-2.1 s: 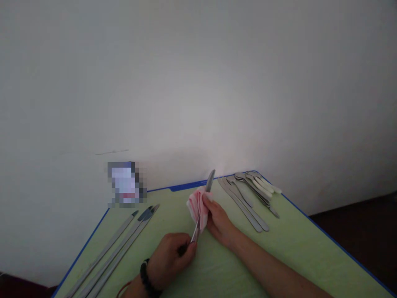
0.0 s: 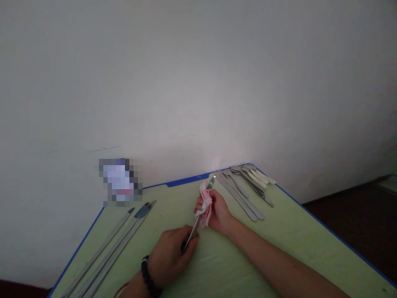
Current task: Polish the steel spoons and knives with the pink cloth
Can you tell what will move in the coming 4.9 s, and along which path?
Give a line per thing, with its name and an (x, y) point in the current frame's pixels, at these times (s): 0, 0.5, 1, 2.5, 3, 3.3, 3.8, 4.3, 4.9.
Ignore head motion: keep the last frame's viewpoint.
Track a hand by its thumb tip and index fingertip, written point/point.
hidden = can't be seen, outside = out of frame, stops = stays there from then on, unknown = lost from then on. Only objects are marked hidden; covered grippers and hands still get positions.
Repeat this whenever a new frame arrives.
steel table knife: (200, 213) (195, 211) (193, 209) (196, 213) (194, 214) (195, 212) (193, 208) (195, 207) (196, 219)
pink and white cloth: (204, 204) (192, 205) hidden (195, 203) (191, 207) (194, 205) (189, 209) (192, 212) (196, 206)
left hand: (195, 238)/(197, 241) (196, 243)/(194, 246) (191, 230)/(193, 218) (189, 243)/(190, 239) (188, 243)/(191, 238) (190, 238)/(192, 236) (189, 233)/(187, 240) (193, 235)/(190, 248) (192, 246)/(188, 260)
right hand: (205, 191)/(205, 197) (194, 195)/(192, 197) unknown

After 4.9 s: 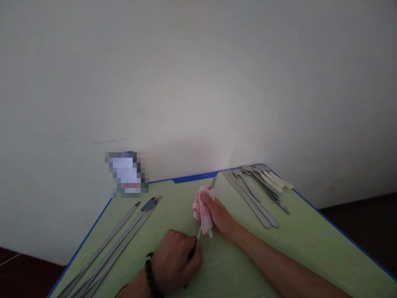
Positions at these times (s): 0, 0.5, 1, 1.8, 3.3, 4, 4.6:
steel table knife: (203, 221) (206, 220) (201, 214) (200, 206) (201, 206) (204, 201) (204, 193)
pink and white cloth: (203, 207) (208, 201) (201, 207) (200, 208) (199, 197) (199, 199) (196, 205)
left hand: (198, 248)/(193, 262) (204, 245)/(193, 259) (202, 239)/(195, 253) (199, 231)/(197, 242) (196, 227)/(196, 230) (197, 232)/(200, 235) (198, 229)/(200, 231)
right hand: (202, 191)/(198, 204) (215, 181)/(205, 192) (205, 189)/(199, 206) (202, 190)/(198, 207) (204, 189)/(200, 192) (203, 192)/(200, 198) (198, 204)/(196, 205)

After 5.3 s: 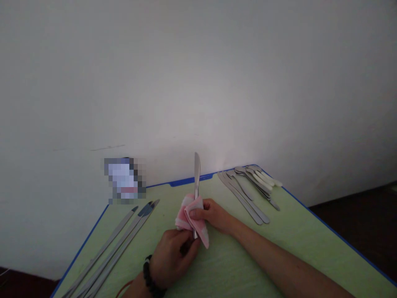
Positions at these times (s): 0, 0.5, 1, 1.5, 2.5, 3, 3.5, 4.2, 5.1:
pink and white cloth: (192, 216) (191, 218) (190, 216) (190, 211) hidden hidden (191, 175) (189, 206) (190, 188)
left hand: (198, 239)/(190, 254) (198, 239)/(193, 252) (195, 231)/(190, 247) (195, 231)/(194, 242) (197, 233)/(195, 242) (197, 233)/(196, 241) (197, 234)/(195, 244) (194, 239)/(190, 245) (190, 232)/(188, 237)
right hand: (190, 214)/(192, 217) (189, 213)/(195, 221) (188, 208)/(194, 220) (190, 199)/(195, 213) unknown

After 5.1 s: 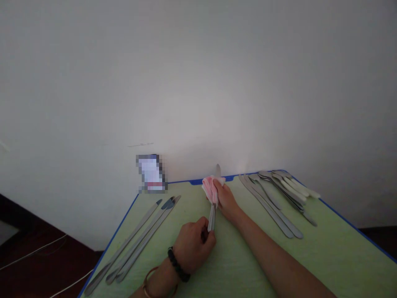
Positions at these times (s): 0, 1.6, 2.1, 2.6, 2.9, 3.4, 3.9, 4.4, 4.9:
steel table knife: (215, 199) (214, 208) (213, 201) (217, 209) (212, 205) (215, 209) (219, 216) (217, 215) (222, 223)
pink and white cloth: (212, 189) (210, 192) (211, 191) (216, 188) (211, 192) (216, 186) (219, 188) (222, 190) (223, 189)
left hand: (212, 232)/(210, 237) (214, 241)/(212, 243) (210, 229)/(214, 218) (213, 241)/(222, 224) (211, 232)/(218, 227) (214, 235)/(211, 242) (209, 255)/(209, 252) (207, 254)/(201, 249) (225, 272)/(209, 264)
right hand: (213, 178)/(210, 184) (213, 182)/(209, 189) (215, 182)/(210, 184) (219, 177)/(213, 178) (214, 182)/(212, 186) (220, 178)/(218, 176) unknown

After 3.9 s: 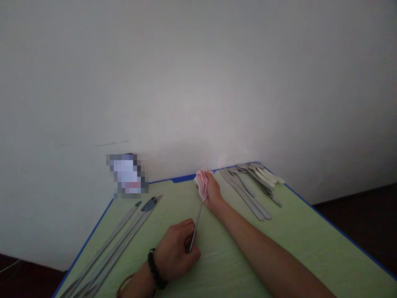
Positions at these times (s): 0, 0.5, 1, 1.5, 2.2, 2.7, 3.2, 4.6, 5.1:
steel table knife: (200, 209) (197, 209) (202, 216) (203, 217) (200, 206) (202, 202) (192, 194) (200, 195) (198, 195)
pink and white cloth: (200, 183) (203, 185) (203, 184) (205, 184) (202, 185) (205, 185) (189, 193) (196, 188) (195, 188)
left hand: (190, 249)/(189, 246) (187, 248)/(181, 245) (205, 262)/(189, 258) (205, 263)/(193, 260) (200, 240)/(197, 230) (200, 233)/(200, 218) (200, 229)/(197, 214) (200, 231)/(200, 226) (202, 231)/(207, 226)

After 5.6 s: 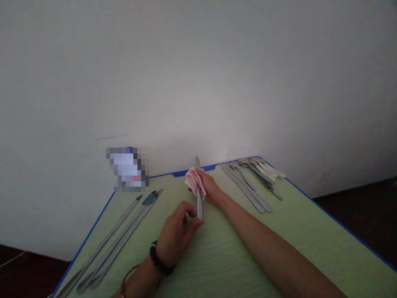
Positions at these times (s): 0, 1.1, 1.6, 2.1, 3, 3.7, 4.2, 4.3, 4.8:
steel table knife: (198, 189) (199, 186) (199, 188) (196, 188) (197, 191) (200, 192) (199, 190) (198, 190) (189, 190)
pink and white cloth: (195, 182) (196, 182) (196, 182) (196, 185) (195, 183) (198, 185) (197, 184) (196, 184) (189, 188)
left hand: (198, 217)/(195, 218) (199, 225)/(209, 218) (200, 219)/(202, 216) (198, 217)/(197, 219) (197, 221)/(193, 229) (204, 227)/(200, 232) (201, 224)/(207, 219) (202, 224)/(205, 220) (190, 209)/(189, 200)
right hand: (194, 168)/(190, 176) (195, 167)/(194, 177) (196, 167)/(192, 174) (194, 172)/(195, 179) (195, 168)/(192, 174) (194, 172)/(193, 178) (194, 172)/(193, 179) (194, 171)/(192, 178) (189, 171)/(188, 184)

